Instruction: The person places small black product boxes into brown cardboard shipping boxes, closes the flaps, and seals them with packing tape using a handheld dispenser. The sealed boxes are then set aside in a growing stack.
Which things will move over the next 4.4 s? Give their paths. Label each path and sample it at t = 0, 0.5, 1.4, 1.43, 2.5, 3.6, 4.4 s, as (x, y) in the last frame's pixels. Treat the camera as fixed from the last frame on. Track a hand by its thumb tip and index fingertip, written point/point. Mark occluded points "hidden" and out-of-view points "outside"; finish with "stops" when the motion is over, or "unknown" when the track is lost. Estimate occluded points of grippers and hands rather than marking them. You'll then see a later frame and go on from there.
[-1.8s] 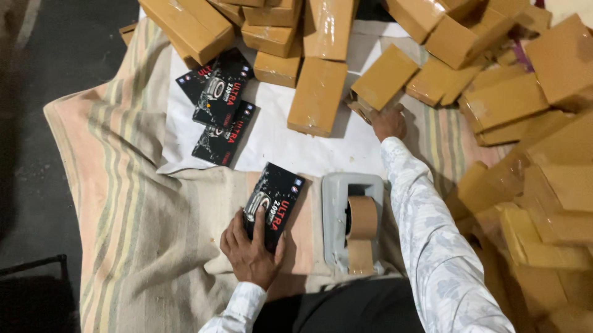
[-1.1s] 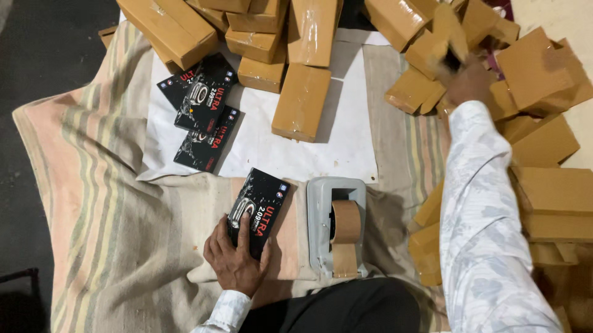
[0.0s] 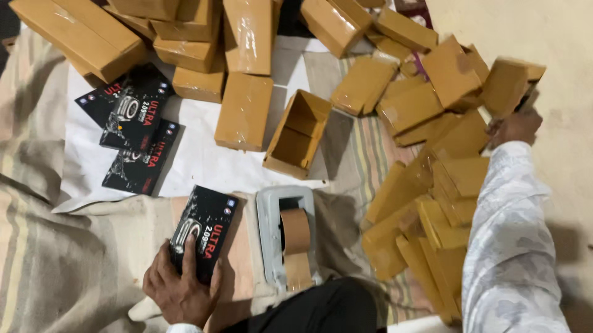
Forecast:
black ULTRA product box: (204, 231) (196, 228) (201, 223) (200, 223) outside (186, 302) (195, 254)
brown shipping box with top flaps: (297, 132) (297, 132) (284, 131) (288, 129) outside outside (177, 306)
flat open-ended cardboard box: (511, 87) (390, 158) (406, 106) stops
large brown cardboard box: (450, 70) (301, 66) stops
left hand: (218, 259)/(191, 234) (215, 255)/(184, 234) (216, 252)/(186, 232) (216, 252)/(185, 232) outside (214, 332)/(163, 314) (184, 279)/(170, 288)
right hand: (510, 97)/(507, 100) (455, 142)/(443, 137) (323, 123)/(328, 127) (331, 122)/(337, 126) (205, 276)/(204, 251) (232, 230)/(231, 226) (257, 238)/(265, 244)

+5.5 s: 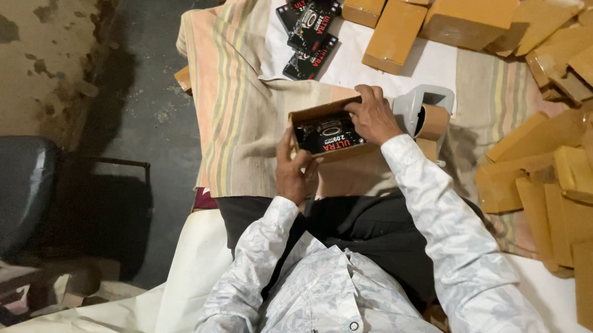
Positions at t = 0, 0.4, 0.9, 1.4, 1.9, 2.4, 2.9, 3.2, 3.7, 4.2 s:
brown shipping box with top flaps: (329, 130) (333, 127) (332, 128) (329, 129) (331, 130) (333, 121) (321, 129) (321, 127) stops
strip of brown packing tape: (427, 150) (427, 150) (427, 150) (427, 150) (427, 150) (427, 150) (413, 148) (422, 139) (416, 158) (415, 157)
left hand: (321, 158)/(310, 155) (322, 160)/(321, 146) (333, 160)/(298, 108) (326, 154)/(309, 119) (312, 150)/(324, 121) (337, 154)/(349, 112) (364, 147)/(404, 129) (367, 139)/(403, 129) stops
right hand: (354, 115)/(349, 110) (346, 106)/(353, 108) (343, 136)/(356, 133) (343, 153)/(357, 126) (353, 140)/(377, 113) (419, 149)/(421, 145) (418, 146)/(417, 155) (427, 137)/(431, 144) (418, 167)/(411, 173) (411, 174)/(410, 174)

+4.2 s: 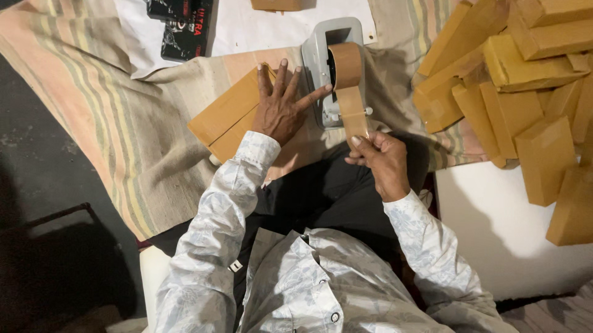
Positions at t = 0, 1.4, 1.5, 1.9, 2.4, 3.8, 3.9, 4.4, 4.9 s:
brown shipping box with top flaps: (237, 115) (243, 126) (238, 124) (227, 125) (226, 127) (250, 112) (252, 112) (253, 121) (250, 112)
strip of brown packing tape: (354, 117) (290, 154) (261, 142) (221, 131) (230, 128) (240, 115) (241, 114) (245, 128) hidden
left hand: (299, 107)/(331, 84) (257, 163)/(215, 127) (257, 161)/(212, 128) (254, 161)/(208, 134) (253, 162)/(210, 130) (242, 145)/(244, 116) (241, 133)/(245, 107) (242, 128)/(243, 104) (270, 116)/(238, 88)
right hand: (356, 137)/(356, 135) (290, 160)/(302, 160) (259, 149)/(270, 150) (224, 135)/(235, 135) (236, 127)/(247, 130) (245, 115)/(257, 120) (248, 117)/(257, 121) (294, 141)/(313, 150) (300, 123)/(304, 115)

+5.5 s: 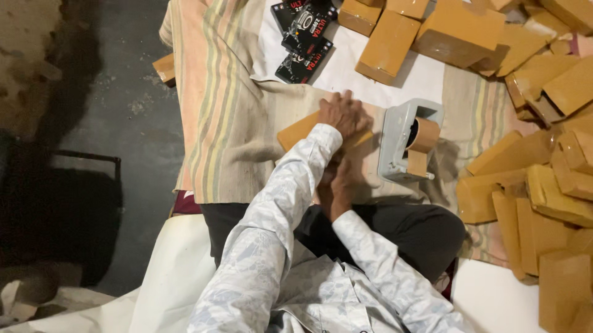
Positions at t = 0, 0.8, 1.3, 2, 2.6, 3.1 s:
strip of brown packing tape: hidden (317, 124) hidden hidden (327, 140) (326, 126)
left hand: (370, 120)/(356, 105) (280, 125)/(270, 134) (295, 120)/(284, 106) (316, 109)/(309, 104) (305, 100)/(297, 103) (293, 109)/(281, 106)
right hand: (311, 179)/(342, 152) (353, 141)/(370, 106) (299, 113)/(309, 89) (329, 129)/(339, 125) (343, 134)/(356, 127) (368, 110)/(363, 116)

